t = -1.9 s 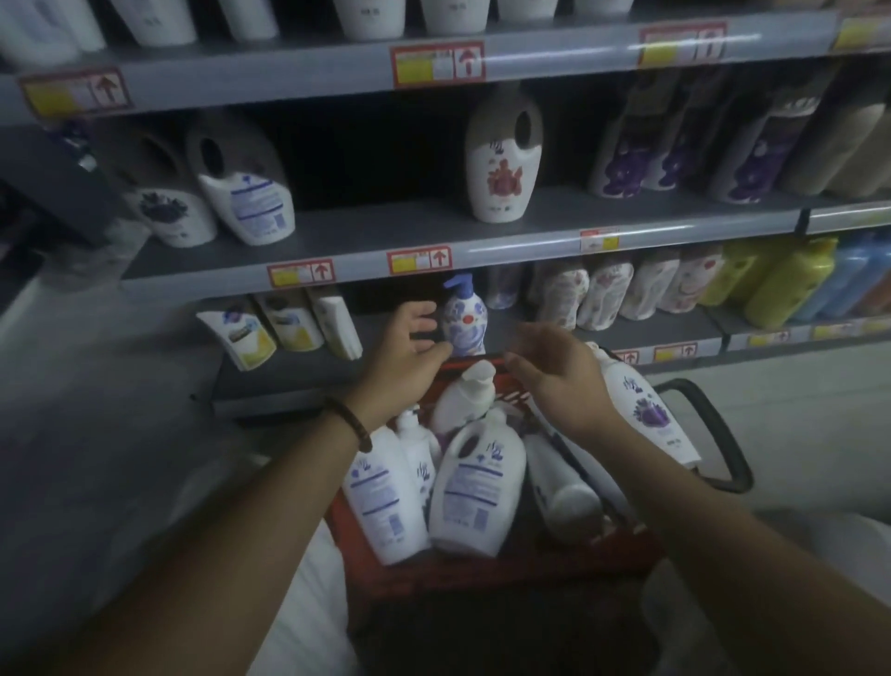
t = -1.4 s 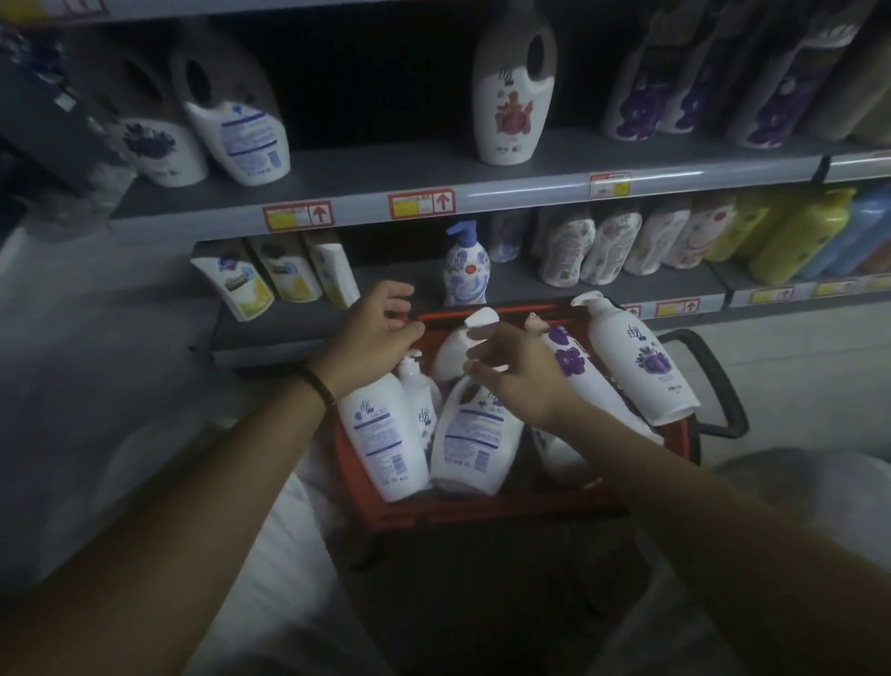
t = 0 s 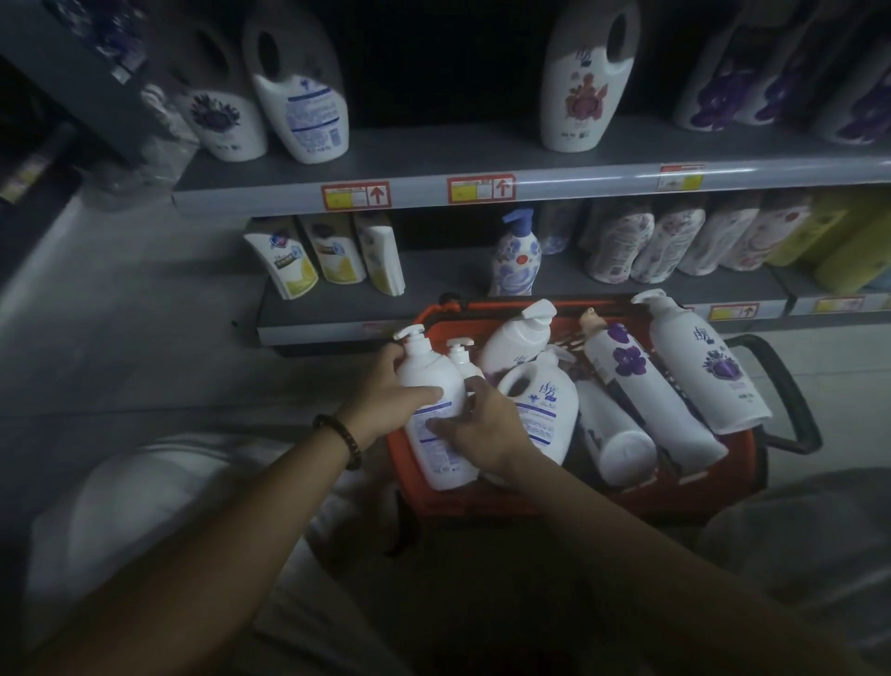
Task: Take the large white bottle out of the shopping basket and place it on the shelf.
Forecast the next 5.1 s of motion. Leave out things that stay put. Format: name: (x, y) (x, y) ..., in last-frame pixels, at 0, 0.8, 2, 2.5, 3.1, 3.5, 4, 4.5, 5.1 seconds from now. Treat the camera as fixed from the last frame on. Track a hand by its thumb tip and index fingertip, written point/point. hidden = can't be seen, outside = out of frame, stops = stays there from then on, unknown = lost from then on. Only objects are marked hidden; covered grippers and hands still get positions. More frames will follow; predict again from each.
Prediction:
white pump bottle with red flower label: (434, 415) (450, 393) (525, 290) (546, 294) (554, 257) (583, 221) (653, 51) outside outside
left hand: (446, 395)/(419, 358) (455, 358)/(451, 340) (493, 276)/(496, 294) (523, 272)/(542, 298) (534, 240)/(549, 247) (569, 198)/(569, 199) (648, 30)/(619, 48) outside outside
right hand: (428, 422)/(456, 399) (447, 389)/(468, 359) (505, 358)/(535, 299) (553, 325)/(530, 304) (579, 259)/(552, 273) (601, 219)/(593, 210) (669, 59)/(669, 48) outside outside

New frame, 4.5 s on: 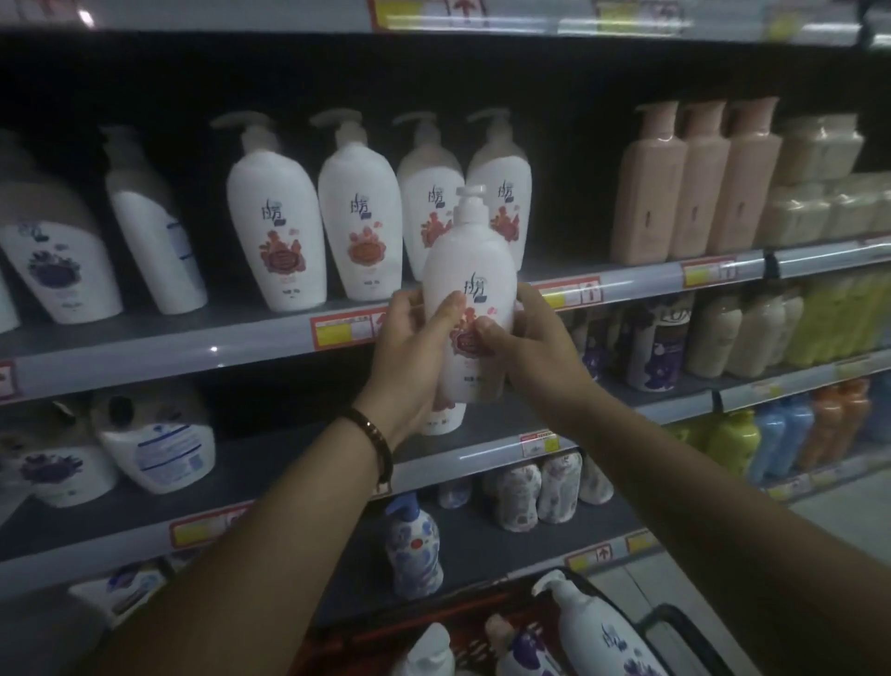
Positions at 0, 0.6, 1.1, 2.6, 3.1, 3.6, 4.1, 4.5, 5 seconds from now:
white pump bottle with red flower label: (469, 304) (465, 223) (453, 187) (443, 214) stops
left hand: (465, 295)/(444, 295) (468, 251)/(443, 211) (460, 216)/(426, 161) (455, 246)/(417, 192) (449, 246)/(405, 184) (443, 250)/(404, 187) (442, 254)/(408, 192) (436, 254)/(422, 215) (435, 268)/(416, 237)
right hand: (480, 318)/(486, 291) (477, 238)/(484, 206) (466, 201)/(474, 168) (453, 225)/(464, 196) (448, 230)/(463, 204) (446, 236)/(461, 212) (445, 233)/(456, 214) (450, 238)/(480, 213) (470, 271)/(481, 248)

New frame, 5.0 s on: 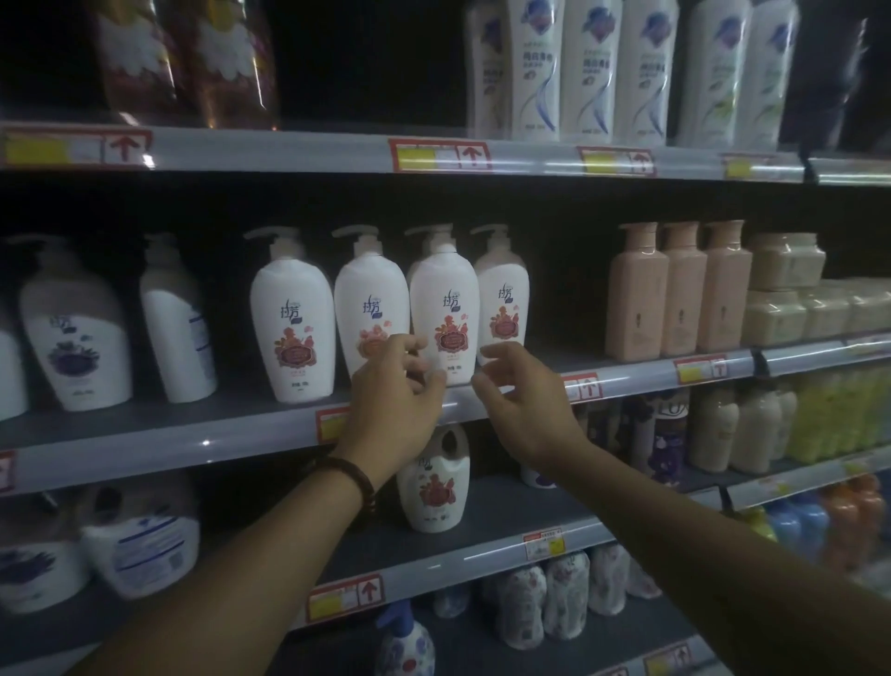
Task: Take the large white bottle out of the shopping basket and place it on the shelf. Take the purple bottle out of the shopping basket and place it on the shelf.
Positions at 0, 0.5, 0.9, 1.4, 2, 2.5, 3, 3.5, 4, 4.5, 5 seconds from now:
left hand: (441, 368)/(424, 338) (430, 468)/(416, 435) (385, 627)/(376, 584) outside outside outside outside outside outside outside outside
right hand: (474, 371)/(485, 349) (447, 471)/(448, 448) (433, 621)/(437, 588) outside outside outside outside outside outside outside outside

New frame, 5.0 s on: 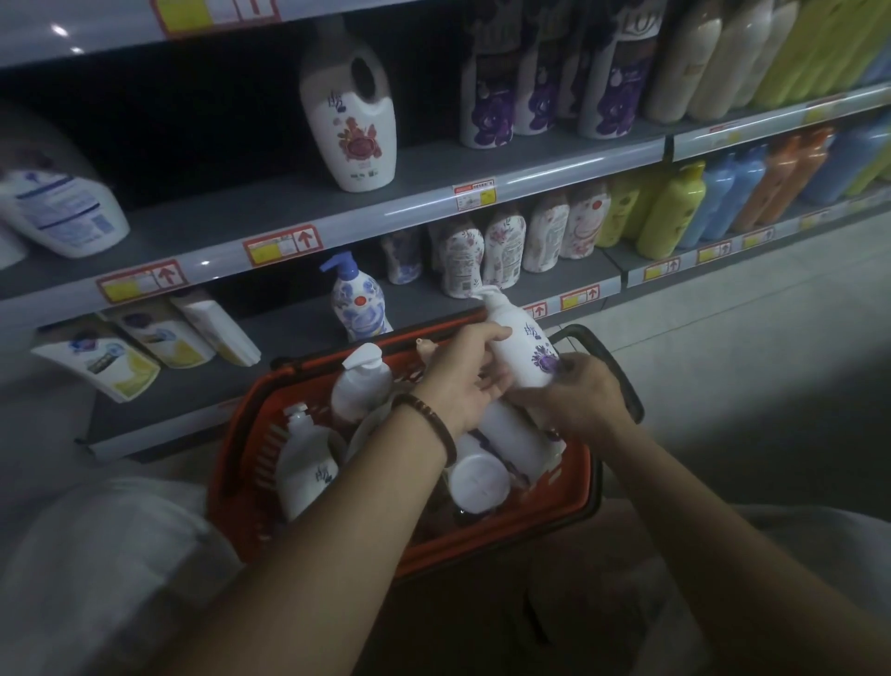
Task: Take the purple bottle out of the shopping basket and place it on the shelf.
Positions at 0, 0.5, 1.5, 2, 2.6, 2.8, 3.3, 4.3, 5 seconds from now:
white pump bottle with purple flower label: (525, 348) (494, 319) (354, 316) (144, 241) outside outside outside outside outside
left hand: (510, 331)/(497, 342) (520, 333)/(492, 323) (336, 313)/(350, 298) (103, 243)/(138, 218) outside outside outside outside outside
right hand: (511, 393)/(541, 379) (476, 385)/(512, 352) (376, 351)/(382, 319) (178, 273)/(185, 246) outside outside outside outside outside

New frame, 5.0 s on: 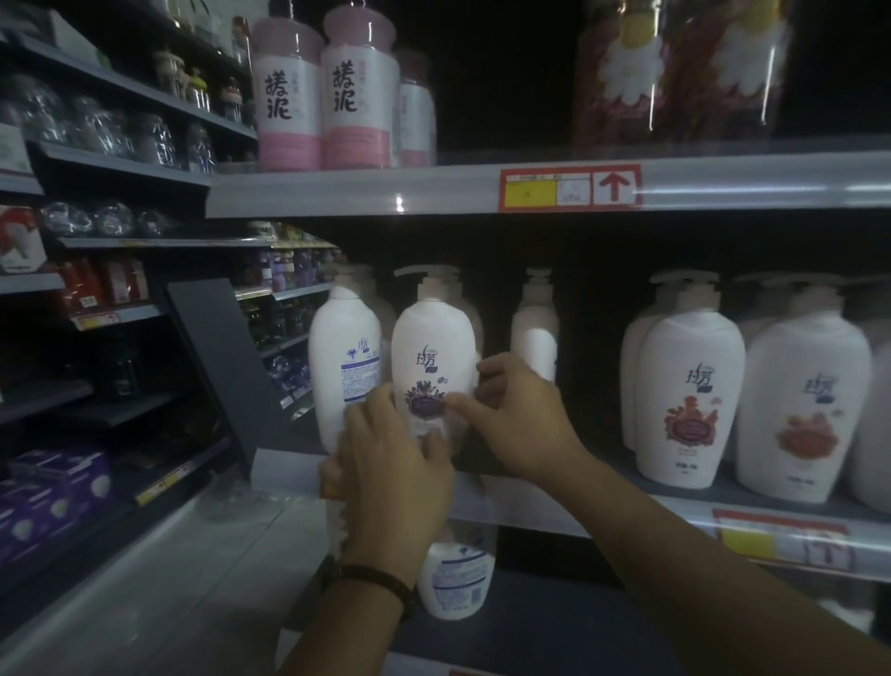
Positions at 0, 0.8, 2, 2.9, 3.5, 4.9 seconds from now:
white pump bottle with purple flower label: (535, 342) (536, 359) (527, 359) (526, 358) (521, 358) (518, 365)
left hand: (434, 429)/(397, 388) (546, 362)/(533, 370) (548, 386)/(512, 380) (552, 400)/(536, 401) (573, 386)/(530, 395) (315, 395)/(329, 380)
right hand: (452, 395)/(479, 369) (520, 409)/(548, 385) (517, 401)/(540, 384) (540, 401)/(550, 391) (539, 418)/(543, 400) (336, 403)/(360, 370)

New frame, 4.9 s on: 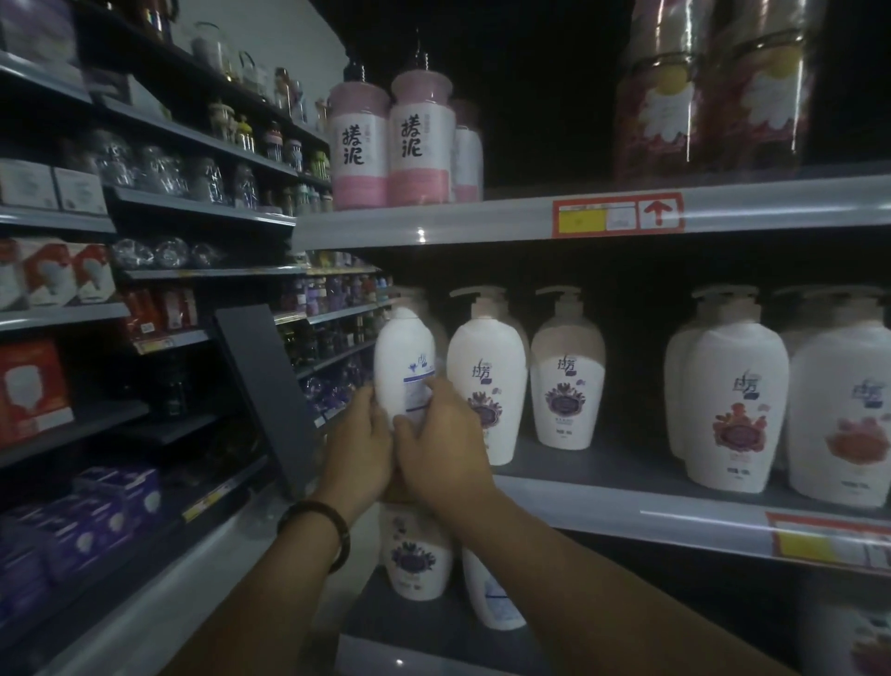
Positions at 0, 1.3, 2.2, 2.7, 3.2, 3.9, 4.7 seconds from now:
left hand: (380, 405)/(390, 392) (382, 421)/(371, 398) (408, 428)/(395, 389) (414, 434)/(397, 412) (415, 407)/(388, 412) (442, 429)/(375, 401) (474, 433)/(456, 430)
right hand: (402, 412)/(421, 382) (388, 414)/(418, 391) (402, 425)/(412, 411) (408, 422)/(418, 405) (403, 436)/(411, 414) (472, 400)/(495, 368) (490, 431)/(504, 429)

